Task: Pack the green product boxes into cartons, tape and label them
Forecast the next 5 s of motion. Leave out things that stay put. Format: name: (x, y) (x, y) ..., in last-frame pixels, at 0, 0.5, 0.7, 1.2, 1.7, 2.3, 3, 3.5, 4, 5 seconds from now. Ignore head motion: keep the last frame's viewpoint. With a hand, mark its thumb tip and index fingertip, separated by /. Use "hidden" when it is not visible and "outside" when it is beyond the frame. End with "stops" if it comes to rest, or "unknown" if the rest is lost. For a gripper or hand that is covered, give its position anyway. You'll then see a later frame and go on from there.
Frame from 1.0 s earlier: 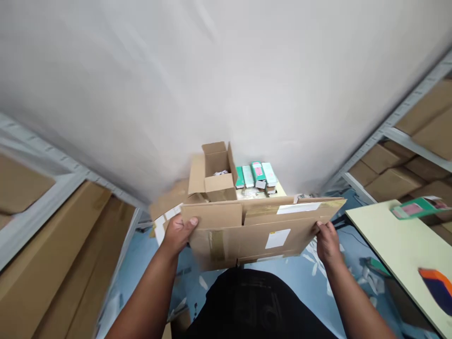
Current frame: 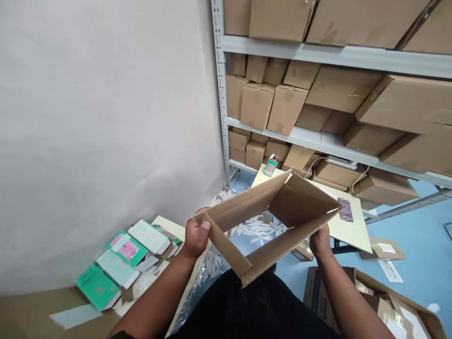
long brown cardboard carton: (267, 224) (304, 172) (301, 159) (285, 149) (291, 151) (296, 154) (294, 160) (300, 160) (314, 158) (307, 146)
blue and orange tape dispenser: hidden hidden hidden hidden hidden hidden (321, 194) (326, 195) (352, 149) (306, 144)
left hand: (209, 222)/(215, 210) (269, 151)/(267, 156) (272, 146)/(271, 152) (269, 143)/(268, 140) (272, 149)/(270, 147) (268, 147)/(269, 152) (267, 155)/(266, 152) (271, 155)/(270, 152) (287, 159)/(290, 156) (291, 151)/(288, 157)

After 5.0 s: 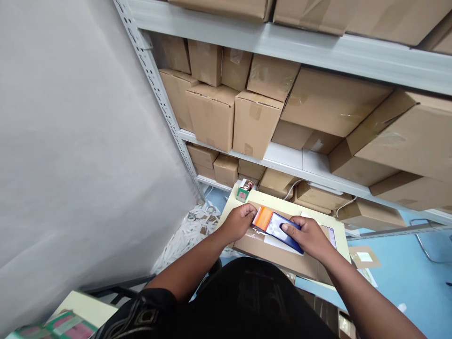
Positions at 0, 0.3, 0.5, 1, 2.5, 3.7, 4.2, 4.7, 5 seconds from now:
long brown cardboard carton: (279, 247) (279, 247) (279, 247) (279, 247) (273, 225) (283, 241) (283, 242) (288, 243) (289, 243)
blue and orange tape dispenser: (278, 228) (289, 238) (286, 234) (293, 235) (280, 221) (286, 233) (289, 237) (355, 261) (360, 264)
left hand: (259, 212)/(256, 219) (235, 211)/(235, 216) (233, 213)/(232, 218) (235, 204)/(232, 210) (238, 213)/(237, 210) (254, 225)/(252, 208) (260, 227)/(268, 215) stops
right hand: (281, 225)/(293, 237) (288, 234)/(302, 243) (288, 232)/(302, 243) (297, 233)/(310, 243) (279, 217)/(294, 226) (283, 230)/(295, 239) (284, 234)/(294, 240) (354, 256)/(366, 267) (355, 256)/(364, 266)

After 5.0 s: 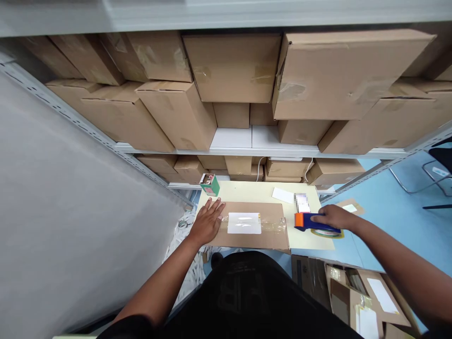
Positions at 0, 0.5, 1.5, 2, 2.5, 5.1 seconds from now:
long brown cardboard carton: (249, 225) (247, 225) (245, 225) (237, 226) (223, 237) (244, 231)
blue and orange tape dispenser: (316, 224) (312, 243) (294, 228) (292, 236) stops
left hand: (220, 217)/(225, 204) (220, 216)/(224, 203) (196, 221)/(201, 212) (192, 246)/(192, 224) (178, 241)/(181, 232) (200, 257)/(201, 245)
right hand: (310, 218)/(322, 224) (302, 230)/(310, 238) (285, 233)/(287, 225) (277, 233)/(273, 227) (273, 239)/(267, 236) (270, 250)/(270, 245)

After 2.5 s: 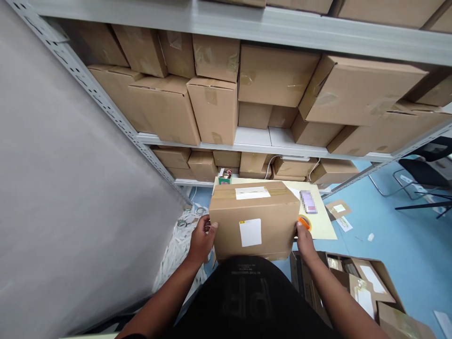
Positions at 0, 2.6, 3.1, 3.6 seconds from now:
long brown cardboard carton: (253, 221) (265, 219) (271, 223) (252, 252)
left hand: (215, 223)/(213, 217) (228, 242)/(225, 232) (243, 263)/(235, 245) (245, 338)/(223, 320)
right hand: (298, 221)/(288, 222) (289, 235)/(287, 232) unknown

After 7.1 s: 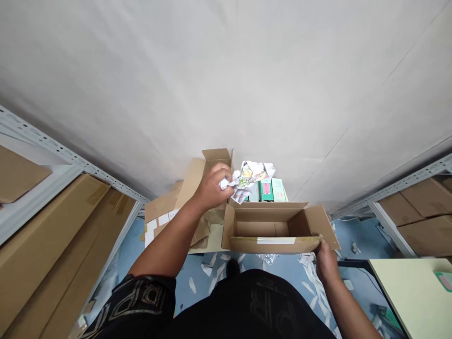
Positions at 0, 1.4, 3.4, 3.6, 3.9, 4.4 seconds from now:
long brown cardboard carton: (274, 229) (262, 230) outside outside outside outside
green product box: (445, 281) (445, 281) (445, 281) (442, 262) (428, 261) outside
large crumpled printed paper wad: (247, 178) (257, 229) outside outside outside outside
left hand: (229, 187)/(231, 183) (231, 221)/(233, 221) outside outside outside outside
right hand: (320, 235)/(318, 232) (316, 239)/(320, 233) outside outside unknown

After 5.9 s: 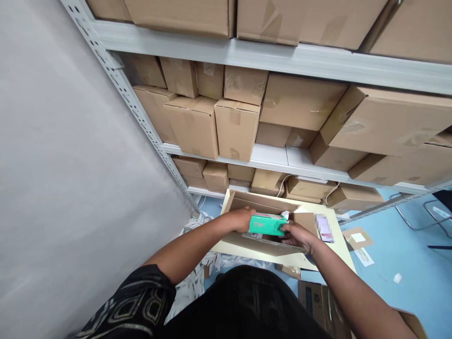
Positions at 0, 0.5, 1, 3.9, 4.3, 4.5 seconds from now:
long brown cardboard carton: (268, 227) (265, 228) (262, 235) outside outside hidden
green product box: (268, 225) (255, 228) (261, 236) outside outside hidden
large crumpled printed paper wad: hidden (231, 228) (235, 239) outside outside hidden
left hand: (245, 232)/(256, 220) (226, 225)/(231, 210) (227, 238)/(225, 234) unknown
right hand: (280, 229)/(279, 224) (292, 233)/(292, 232) (292, 243)/(290, 241) outside outside outside

